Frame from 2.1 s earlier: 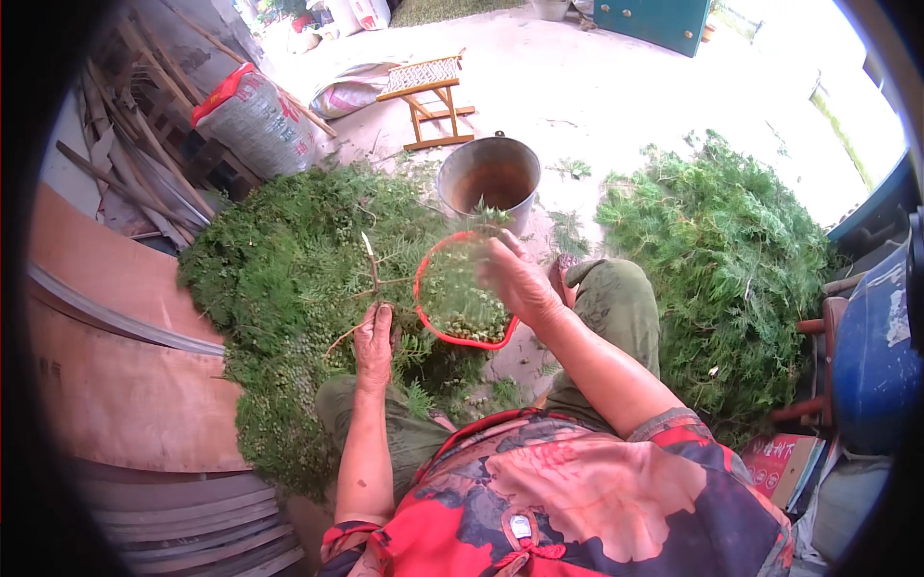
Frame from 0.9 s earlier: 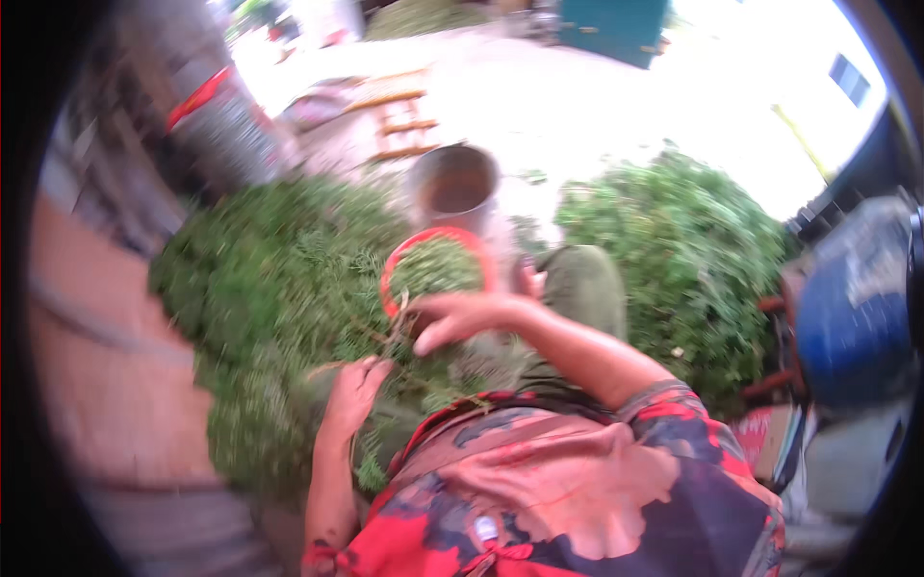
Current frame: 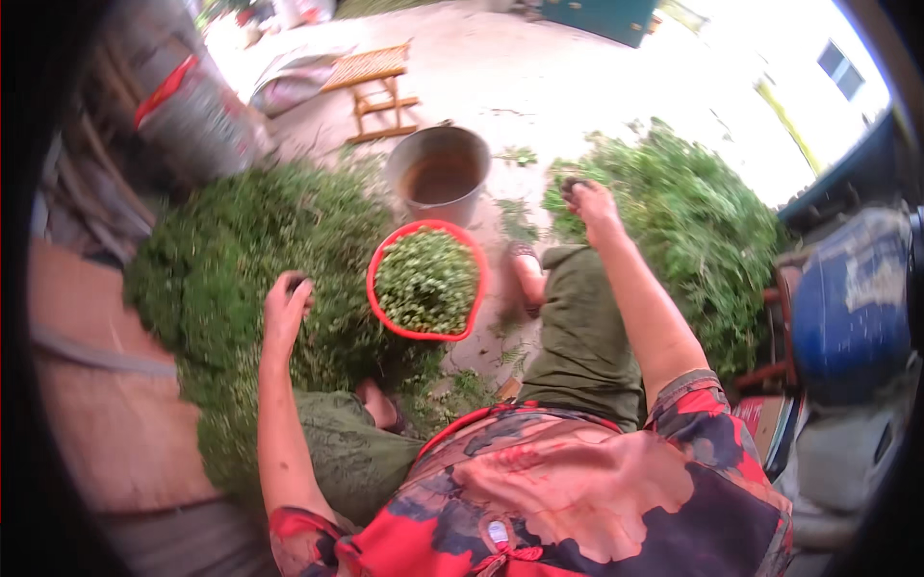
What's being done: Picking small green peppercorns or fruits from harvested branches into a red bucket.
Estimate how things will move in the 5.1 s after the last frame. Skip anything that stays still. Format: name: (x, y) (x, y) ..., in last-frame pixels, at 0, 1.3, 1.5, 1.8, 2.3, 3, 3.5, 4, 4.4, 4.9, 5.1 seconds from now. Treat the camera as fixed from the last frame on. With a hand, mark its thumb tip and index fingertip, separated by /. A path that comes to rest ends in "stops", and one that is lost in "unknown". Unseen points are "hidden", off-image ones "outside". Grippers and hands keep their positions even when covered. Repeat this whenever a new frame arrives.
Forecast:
cypress sprig with green cones: hidden hidden hidden hidden hidden hidden hidden hidden (357, 315) (302, 298) (332, 280)
left hand: (306, 283)/(305, 280) (331, 305)/(324, 301) (331, 308)/(323, 303) (329, 307)/(321, 301) (293, 301)/(289, 302) (383, 365)/(384, 372) (286, 285)/(297, 299) (317, 309)/(324, 316) (378, 326)/(376, 323) (270, 272)/(276, 279) (293, 249)/(301, 254)
right hand: (576, 188)/(566, 182) (418, 315)/(407, 284) (419, 309)/(407, 277) (420, 273)/(422, 244) (392, 302)/(379, 280) (412, 235)/(412, 234) (397, 241)/(394, 245) (576, 105)/(560, 97) (470, 141)/(449, 153) (411, 199)/(406, 209) (383, 230)/(381, 235)

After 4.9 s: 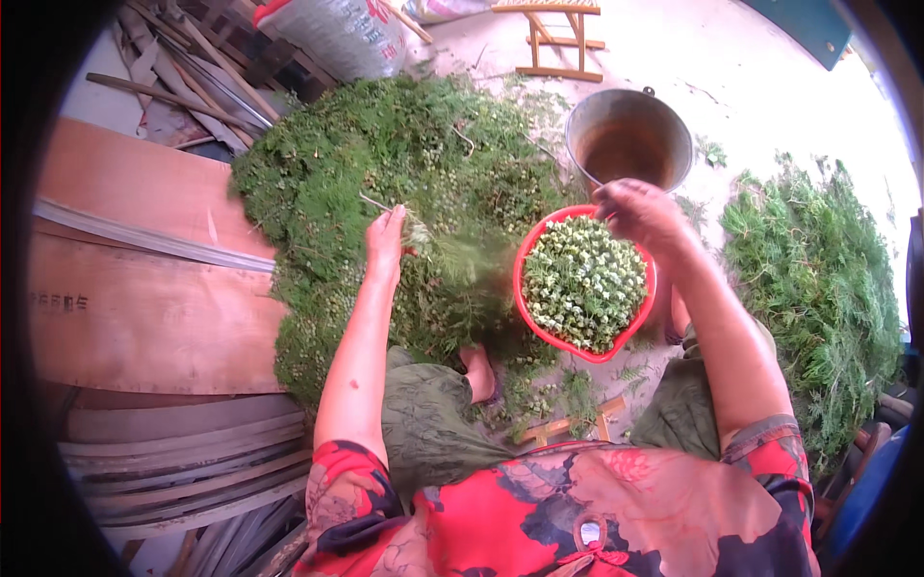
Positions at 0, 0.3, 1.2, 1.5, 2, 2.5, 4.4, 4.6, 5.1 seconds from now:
cypress sprig with green cones: (436, 248) (482, 255) (493, 222) (521, 231) (526, 214) (522, 222) hidden hidden hidden
long leafy cypress branch: hidden hidden hidden hidden hidden hidden hidden (477, 272) (427, 274)
left hand: (403, 209)/(409, 216) (439, 205)/(449, 209) (451, 176)/(463, 185) (461, 170)/(473, 181) (475, 176)/(489, 185) (480, 181)/(489, 190) (481, 297)/(477, 293) (480, 303)/(471, 295) (398, 282)/(397, 287)
right hand: (612, 189)/(601, 197) (567, 218)/(561, 221) (571, 258)/(566, 257) (566, 239)/(565, 237) (534, 236)/(536, 251) (545, 238)/(546, 245) (700, 143)/(673, 142) (675, 145)/(654, 148) (622, 170)/(611, 175)

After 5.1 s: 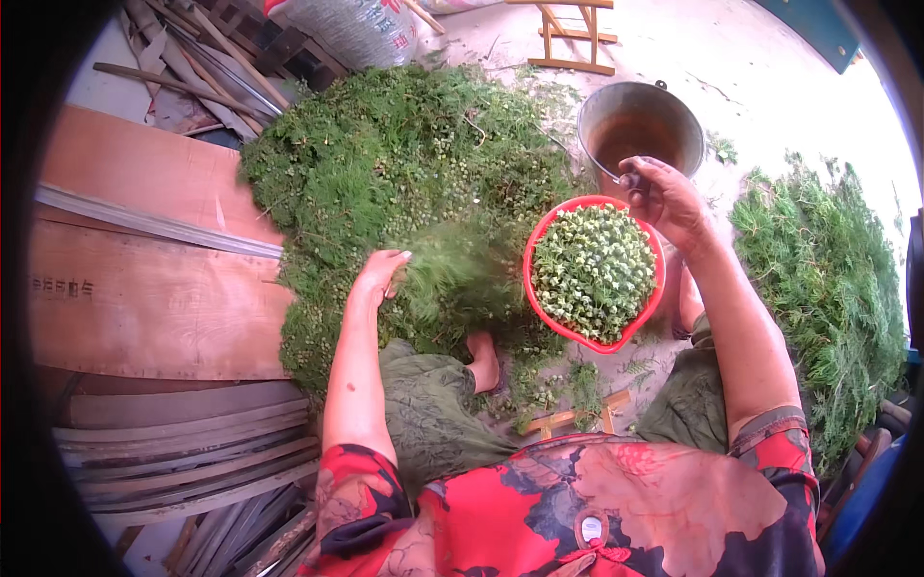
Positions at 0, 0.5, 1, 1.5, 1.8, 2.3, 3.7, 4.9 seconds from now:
long leafy cypress branch: (440, 263) (470, 214) (555, 221) (550, 244) (547, 253) (556, 255) (551, 244) (529, 200)
left hand: (411, 269)/(409, 275) (436, 245)/(445, 250) (521, 274)/(526, 273) (508, 275)/(509, 280) (509, 276)/(512, 278) (507, 280)/(512, 285) (523, 153)/(528, 177) (461, 152)/(469, 167)
right hand: (638, 162)/(627, 167) (622, 185)/(614, 188) (572, 225)/(560, 228) (573, 249)/(593, 269) (592, 252)/(596, 263) (615, 236)/(609, 207) (598, 255)/(596, 257) (596, 276)/(597, 251)

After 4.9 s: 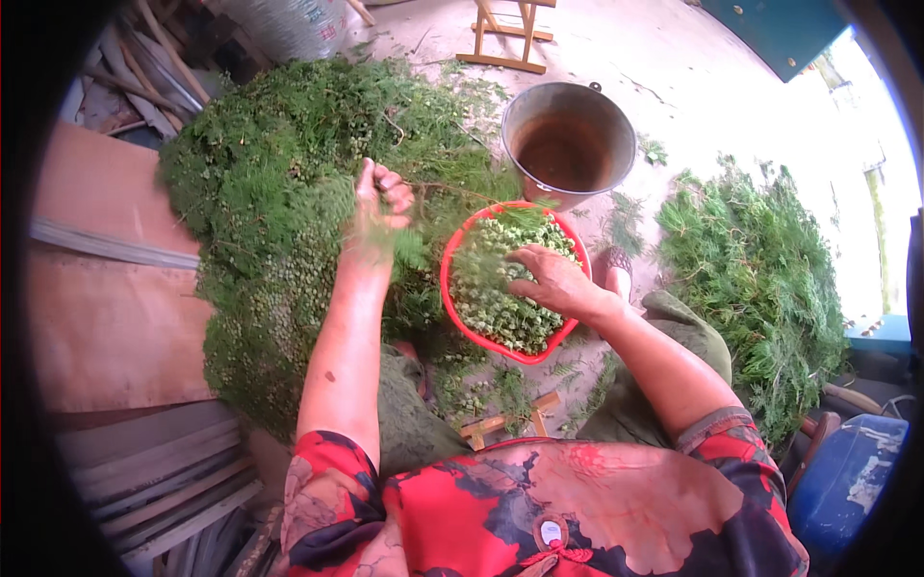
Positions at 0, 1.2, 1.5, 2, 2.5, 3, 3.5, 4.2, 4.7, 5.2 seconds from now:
long leafy cypress branch: (440, 209) (477, 238) (470, 236) (446, 252) hidden hidden hidden hidden hidden hidden
small cypress sprig: hidden hidden hidden hidden hidden (388, 272) (362, 268) (476, 260) (487, 258) hidden
left hand: (368, 158)/(376, 175) (449, 180)/(476, 200) (438, 178)/(451, 200) (420, 180)/(431, 209) (329, 206)/(336, 207) (393, 282)/(383, 277) (343, 250)/(346, 253) (475, 230)/(480, 222) (491, 250)/(486, 239) (438, 213)/(436, 194)
right hand: (513, 288)/(513, 260) (480, 245)/(479, 240) (492, 237)/(492, 243) (504, 228)/(508, 193) (750, 154)/(735, 129) (641, 142)/(622, 142) (599, 147)/(581, 152) (475, 271)/(460, 253) (483, 262)/(479, 267) (812, 175)/(787, 125)

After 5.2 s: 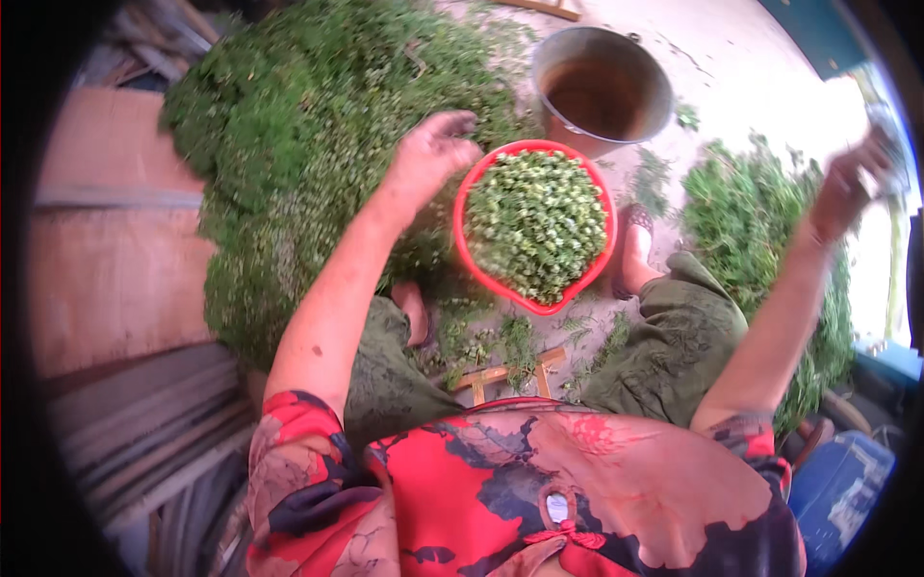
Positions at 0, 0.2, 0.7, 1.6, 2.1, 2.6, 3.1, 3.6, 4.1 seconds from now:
thin-stemmed cypress sprig: hidden hidden hidden (497, 188) (483, 172) (490, 168) (476, 153) (466, 154) hidden
left hand: (457, 150)/(456, 131) (405, 213)/(404, 214) (435, 233)/(434, 238) (493, 151)/(490, 163) (479, 130)/(467, 134) (476, 123)/(473, 135) (446, 109)/(449, 120) (405, 111)/(409, 109) (311, 176)/(315, 181)
right hand: (851, 172)/(832, 116) (790, 134)/(771, 114) (650, 117)/(620, 119) (505, 184)/(494, 177) (493, 174)/(478, 168) (495, 181)/(487, 181) (489, 170)/(497, 180) (512, 200)/(514, 172) (828, 134)/(825, 116)

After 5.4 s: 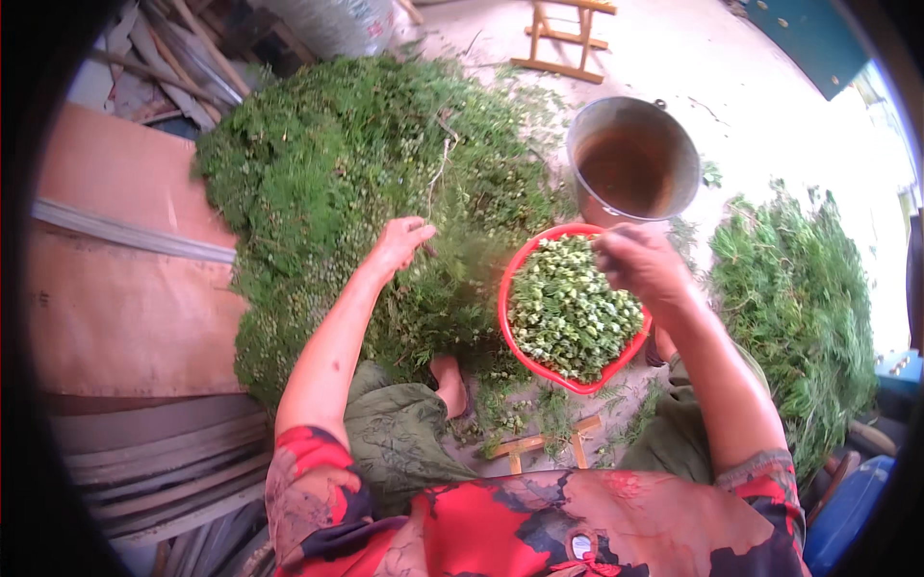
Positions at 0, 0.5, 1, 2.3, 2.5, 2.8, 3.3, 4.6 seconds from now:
cypress branch with green cones: (436, 248) (550, 261) (531, 263) (523, 288) stops
left hand: (433, 233)/(428, 232) (547, 288)/(529, 276) (511, 197)/(517, 218) (537, 241)/(512, 234) (532, 241)/(504, 234) (539, 245)/(523, 241) (534, 222)/(527, 241) (488, 189)/(496, 222)
right hand: (607, 238)/(599, 245) (570, 258)/(553, 249) (555, 268)/(550, 286) (530, 285)/(535, 268) (534, 285)/(534, 277) (551, 263)/(539, 273) (552, 260)/(557, 279) (537, 285)/(523, 289)

